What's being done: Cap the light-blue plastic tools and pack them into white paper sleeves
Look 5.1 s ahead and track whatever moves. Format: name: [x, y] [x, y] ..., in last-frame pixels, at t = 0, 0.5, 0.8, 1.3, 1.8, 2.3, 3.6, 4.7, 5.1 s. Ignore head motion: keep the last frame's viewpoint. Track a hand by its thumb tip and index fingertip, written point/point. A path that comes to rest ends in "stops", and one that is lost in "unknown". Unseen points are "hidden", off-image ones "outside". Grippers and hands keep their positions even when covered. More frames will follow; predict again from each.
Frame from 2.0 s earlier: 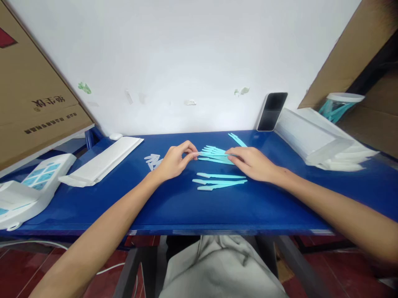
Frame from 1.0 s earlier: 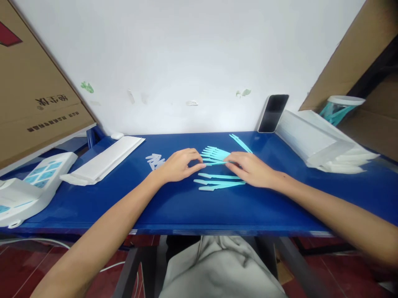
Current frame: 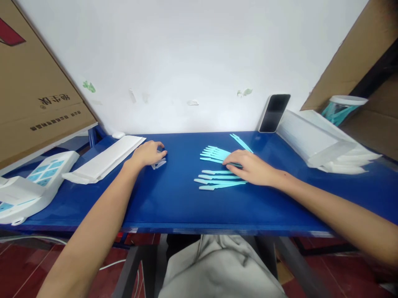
light-blue plastic tool: [216, 161] [217, 163] [218, 164] [223, 166] [220, 146] [223, 152] [220, 157] [221, 170] [223, 171]
small translucent cap: hidden hidden hidden [186, 160] [184, 159] [191, 161] [207, 157] [209, 169] [208, 169]
left hand: [167, 152]/[164, 149] [179, 155]/[170, 154] [191, 160]/[184, 158] [190, 154]/[185, 160] [184, 162]/[185, 158] [191, 163]/[187, 165] [209, 160]/[210, 161] [173, 147]/[172, 148] [164, 154]/[161, 156]
right hand: [229, 166]/[222, 168] [228, 165]/[227, 166] [231, 164]/[230, 167] [231, 163]/[232, 165] [234, 154]/[226, 150] [234, 155]/[231, 157] [232, 158]/[229, 161] [229, 168]/[229, 172] [228, 167]/[223, 169]

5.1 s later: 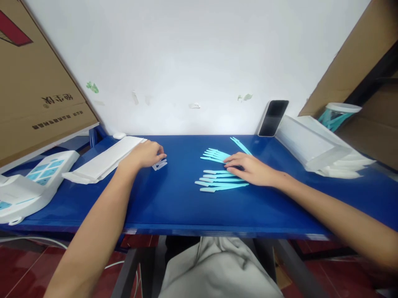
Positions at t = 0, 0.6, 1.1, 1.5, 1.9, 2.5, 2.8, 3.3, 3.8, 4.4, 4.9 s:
light-blue plastic tool: [216, 161] [217, 165] [219, 170] [219, 169] [221, 168] [222, 162] [222, 163] [223, 158] stops
small translucent cap: hidden hidden hidden hidden [174, 161] [190, 162] [204, 161] stops
left hand: [165, 155]/[161, 157] [169, 158]/[167, 162] [171, 166]/[167, 165] [186, 162]/[184, 164] [173, 161]/[170, 160] [189, 163]/[185, 164] [201, 163]/[201, 164] stops
right hand: [228, 170]/[223, 171] [230, 167]/[221, 167] [229, 170]/[224, 170] [227, 172]/[224, 173] [228, 170]/[224, 170] [231, 163]/[230, 165] [233, 160]/[231, 164] [231, 161]/[226, 160] stops

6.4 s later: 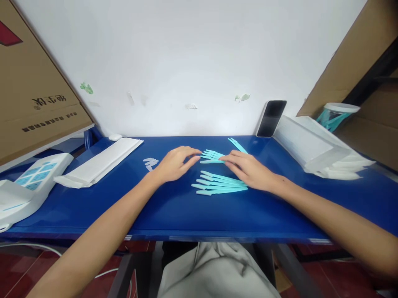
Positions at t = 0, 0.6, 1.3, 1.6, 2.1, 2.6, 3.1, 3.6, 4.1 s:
light-blue plastic tool: [218, 161] [220, 173] stops
light-blue plastic tool: hidden hidden [216, 160] [218, 162] [222, 158] [221, 149] [220, 157] [219, 158] [220, 160]
small translucent cap: [205, 161] [208, 170] stops
small translucent cap: hidden hidden hidden hidden [185, 165] [192, 157] [196, 157] [201, 159] [208, 162]
left hand: [199, 158]/[202, 155] [162, 157]/[161, 155] [182, 161]/[179, 163] [190, 168]/[190, 165] [186, 164]/[184, 166] [191, 158]/[193, 157] [195, 159]/[196, 159] [202, 161]/[202, 162] [181, 151]/[184, 148]
right hand: [227, 164]/[218, 162] [225, 171]/[221, 172] [229, 165]/[224, 166] [231, 166]/[230, 168] [229, 164]/[235, 171] [233, 156]/[226, 154] [230, 159]/[223, 158] stops

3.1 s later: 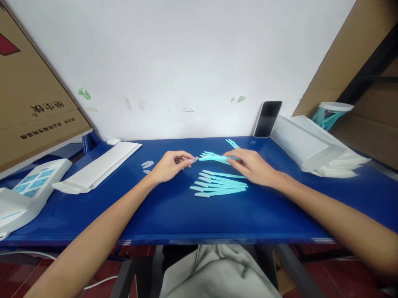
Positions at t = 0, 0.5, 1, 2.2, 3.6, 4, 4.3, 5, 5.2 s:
light-blue plastic tool: [218, 158] [217, 159] [219, 162] [221, 170] stops
light-blue plastic tool: hidden hidden hidden [215, 158] [217, 161] [218, 165] [219, 166] [217, 160] [216, 154]
small translucent cap: [195, 159] [200, 161] [206, 164] [209, 169] stops
small translucent cap: hidden hidden hidden [176, 173] hidden hidden [186, 159] [187, 156] [187, 155]
left hand: [194, 161]/[194, 161] [200, 164]/[200, 164] [180, 153]/[183, 150] [178, 174]/[175, 173] [185, 163]/[186, 163] [186, 161]/[187, 160] [186, 161]/[186, 160] [186, 156]/[178, 165] [185, 156]/[180, 166]
right hand: [228, 160]/[222, 159] [228, 162]/[222, 159] [228, 162]/[223, 161] [227, 169]/[225, 171] [229, 166]/[222, 168] [232, 167]/[224, 165] [233, 166]/[227, 166] [228, 161]/[226, 163] [228, 160]/[223, 162]

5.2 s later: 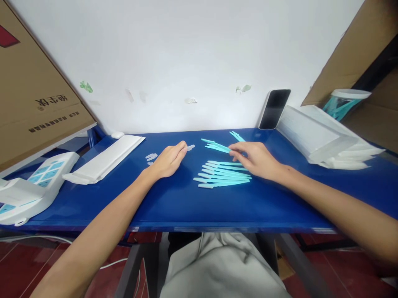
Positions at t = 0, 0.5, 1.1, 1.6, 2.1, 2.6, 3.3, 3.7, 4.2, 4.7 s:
light-blue plastic tool: [219, 146] [219, 151] [219, 153] [217, 155] [218, 157] [219, 158] [220, 159] [223, 155] [223, 160] [225, 161]
small translucent cap: [190, 147] [198, 151] [201, 157] [203, 157] [205, 159] [206, 162] [207, 159] [211, 157] stops
left hand: [188, 148]/[183, 157] [194, 154]/[193, 159] [197, 158]/[191, 165] [201, 159]/[197, 166] [203, 162]/[194, 170] [205, 164]/[197, 174] [208, 162]/[203, 169] [172, 146]/[171, 149] [156, 144]/[157, 145] [153, 156]/[145, 157]
right hand: [232, 152]/[226, 154] [233, 152]/[226, 152] [231, 154]/[227, 155] [230, 156]/[224, 158] [230, 158]/[225, 159] [230, 159]/[226, 161] [225, 160]/[221, 161] [234, 155]/[228, 156] [235, 161]/[228, 163] [231, 160]/[223, 155]

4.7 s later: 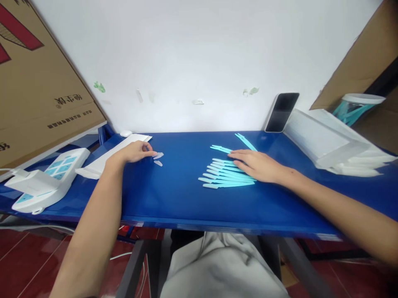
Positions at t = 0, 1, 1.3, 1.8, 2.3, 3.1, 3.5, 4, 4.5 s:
light-blue plastic tool: [226, 151] [231, 158] [229, 155] [226, 151] [225, 152] [224, 156] [225, 158] [227, 156] [228, 159]
small translucent cap: [154, 153] [194, 153] [205, 162] [203, 153] [203, 153] [208, 158] [212, 159] [215, 156] [215, 158]
left hand: [159, 154]/[152, 156] [191, 154]/[194, 154] [208, 163]/[207, 164] [204, 155]/[201, 153] [205, 157]/[202, 156] [208, 161]/[208, 160] [212, 160]/[212, 160] [164, 140]/[161, 146] [167, 154]/[161, 156]
right hand: [236, 161]/[227, 156] [240, 157]/[240, 160] [241, 155]/[242, 157] [240, 151]/[236, 153] [237, 152]/[232, 152] [236, 156]/[230, 157] [234, 159]/[228, 161] [237, 156]/[230, 157] [236, 159]/[228, 157]

